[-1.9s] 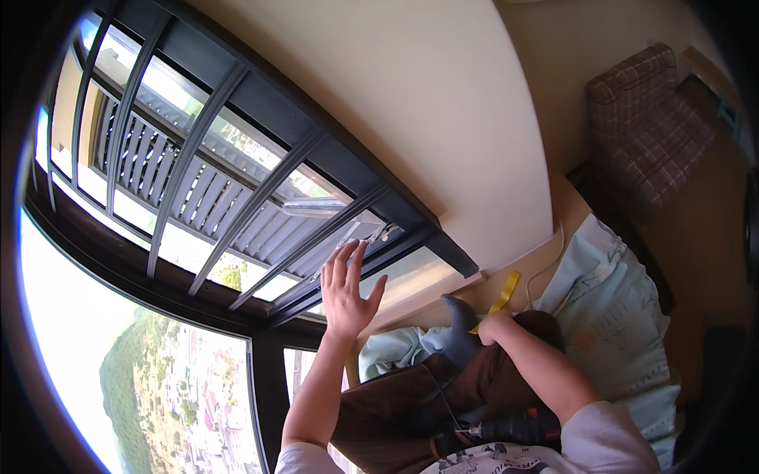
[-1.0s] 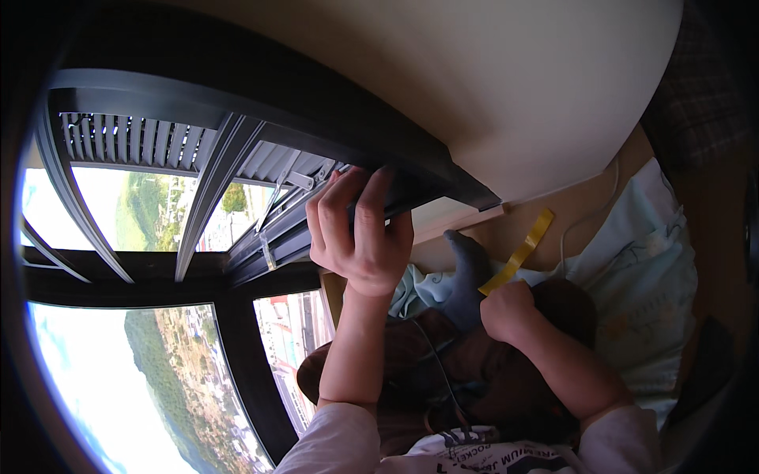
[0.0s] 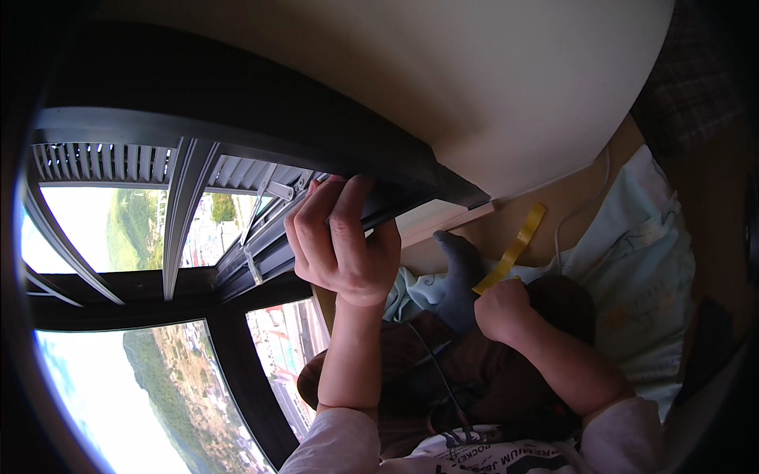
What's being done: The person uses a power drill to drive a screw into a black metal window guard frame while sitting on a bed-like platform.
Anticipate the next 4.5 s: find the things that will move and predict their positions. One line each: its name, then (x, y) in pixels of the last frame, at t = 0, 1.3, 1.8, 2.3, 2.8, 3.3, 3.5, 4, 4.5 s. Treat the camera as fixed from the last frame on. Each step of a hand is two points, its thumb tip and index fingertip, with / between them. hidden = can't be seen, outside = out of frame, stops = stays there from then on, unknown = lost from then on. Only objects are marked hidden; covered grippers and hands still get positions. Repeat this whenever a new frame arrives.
black and red power drill: (534, 424) (534, 424) (534, 424) (534, 424) (534, 424) (534, 424) (534, 424) (539, 427) outside
black metal window guard frame with bars: (89, 196) (107, 196) (101, 191) (229, 213) stops
left hand: (362, 197)/(357, 169) (356, 188)/(342, 175) (384, 187)/(379, 156) (407, 315)/(398, 290) (349, 310)/(341, 308) (346, 308)/(339, 307) (347, 312)/(339, 309) (471, 397)/(464, 368) (421, 389)/(422, 369)
right hand: (489, 312)/(492, 314) (484, 310)/(487, 309) (496, 286)/(498, 282) (497, 268)/(508, 257) (531, 261)/(545, 245) (526, 251)/(541, 235) (537, 262)/(545, 245) (593, 420)/(595, 401) outside/(558, 448)

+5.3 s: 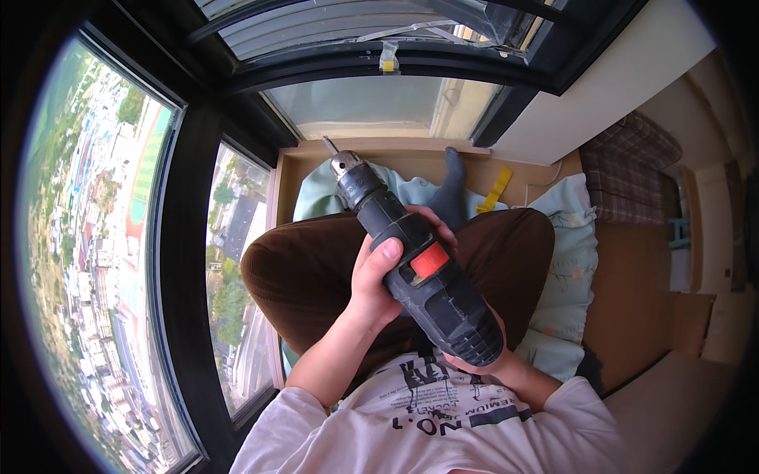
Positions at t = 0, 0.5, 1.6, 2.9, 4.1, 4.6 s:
black and red power drill: (425, 270) (400, 200) (390, 185) (390, 203) (511, 341) (511, 327)
left hand: (388, 244)/(434, 217) (336, 150)/(429, 152) (318, 141)/(396, 126) (337, 61)/(367, 81) (326, 59)/(345, 63) (337, 59)/(358, 64)
right hand: (437, 351)/(448, 296) (394, 322)/(404, 262) (404, 273)/(434, 202) (417, 267)/(448, 202) (533, 376)/(513, 364) (576, 283)/(584, 259)

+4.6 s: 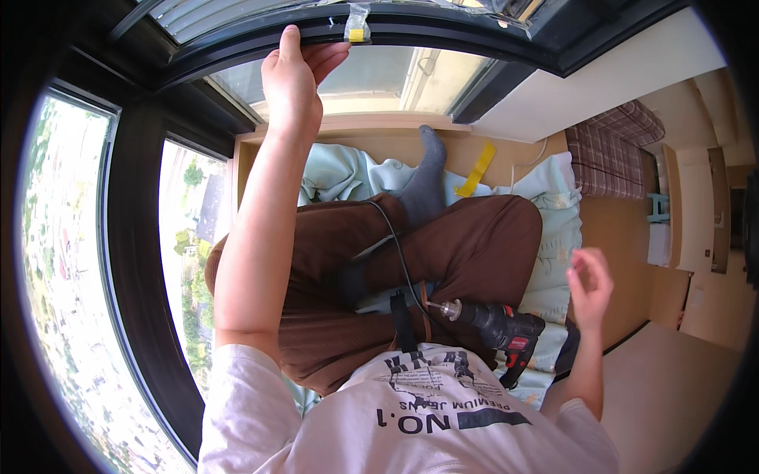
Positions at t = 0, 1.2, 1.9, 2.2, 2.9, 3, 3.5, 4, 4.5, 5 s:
small metal screw: (332, 23) (331, 26) (330, 27) (321, 30) (496, 271) (500, 272) (485, 284) (473, 280) (469, 278) (433, 272)
left hand: (292, 28)/(319, 34) (298, 26)/(329, 32) (294, 29)/(323, 30) (286, 30)/(324, 39) (290, 33)/(309, 40) (286, 35)/(304, 38) (292, 32)/(307, 39) (299, 32)/(311, 41) (300, 40)/(312, 48) (426, 265)/(433, 265)
right hand: (565, 277)/(574, 253) (339, 19)/(343, 15) (332, 18)/(333, 15) (337, 23)/(329, 16) (495, 275)/(499, 269) (498, 278)/(501, 272) (487, 290)/(489, 284) (475, 285)/(478, 280) (472, 283)/(474, 278) (440, 277)/(449, 272)

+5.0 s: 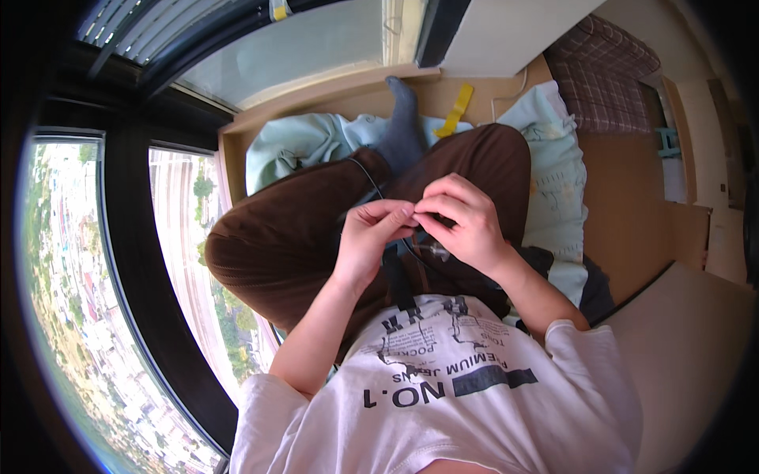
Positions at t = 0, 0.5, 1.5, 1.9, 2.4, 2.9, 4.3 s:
black and red power drill: (480, 268) (503, 268) (500, 265) (500, 268) (499, 267) (497, 271) (498, 238)
small metal screw: (413, 213) (406, 242) (411, 246) (409, 248) (412, 246) (395, 249) hidden
left hand: (404, 208)/(414, 206) (391, 234)/(397, 239) (397, 240)/(403, 243) (401, 244)/(405, 247) (409, 248)/(408, 246) (385, 238)/(377, 220) (216, 38)/(218, 2)
right hand: (419, 217)/(425, 208) (517, 296)/(541, 266) (515, 296)/(522, 279) (514, 297)/(524, 279) (513, 299)/(524, 276) (518, 302)/(530, 267) outside

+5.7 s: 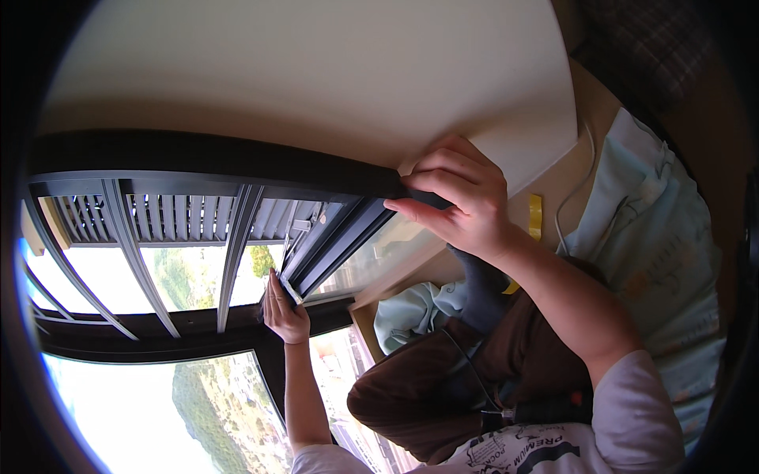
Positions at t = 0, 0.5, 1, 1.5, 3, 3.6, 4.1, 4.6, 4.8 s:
black metal window guard frame with bars: (101, 255) (104, 250) (102, 245) (110, 238) (123, 180) (81, 176) (58, 197) (66, 228) (75, 221)
left hand: (291, 291)/(269, 272) (288, 292)/(269, 272) (288, 291)/(270, 271) (289, 291)/(272, 270) (303, 278)/(287, 254) (307, 272)/(292, 252) stops
right hand: (395, 204)/(415, 186) (393, 203)/(419, 189) (395, 199)/(419, 188) (397, 204)/(424, 188) (320, 245)/(321, 231) (269, 282)/(259, 261) (88, 115)/(118, 84) (89, 113)/(122, 83) (100, 90)/(136, 55)

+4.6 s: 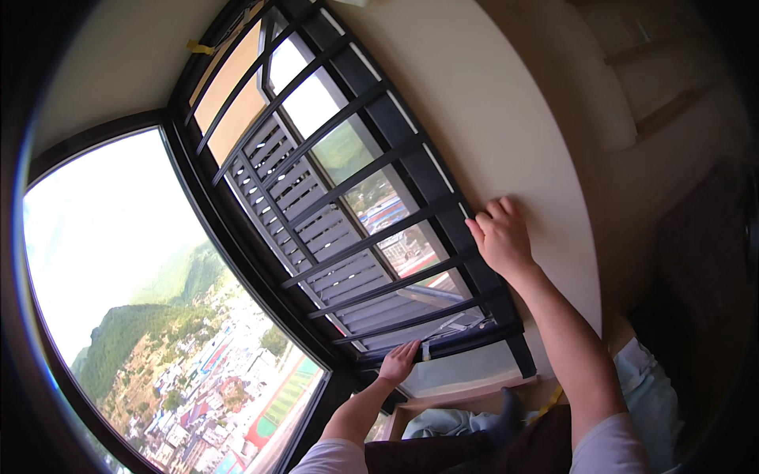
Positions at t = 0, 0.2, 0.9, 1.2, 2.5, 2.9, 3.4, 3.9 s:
black metal window guard frame with bars: (314, 190) (325, 198) (385, 220) (387, 221) (435, 324) stops
left hand: (414, 361)/(418, 340) (418, 358)/(422, 339) (435, 352)/(436, 332) (433, 352)/(433, 333) (415, 356)/(422, 335) (414, 355)/(420, 343) stops
right hand: (469, 221)/(482, 226) (475, 218)/(491, 223) (519, 179)/(540, 186) (521, 175)/(543, 181) (494, 338)/(472, 324) (495, 338)/(473, 324) (494, 339)/(473, 324) (472, 349)/(476, 323)

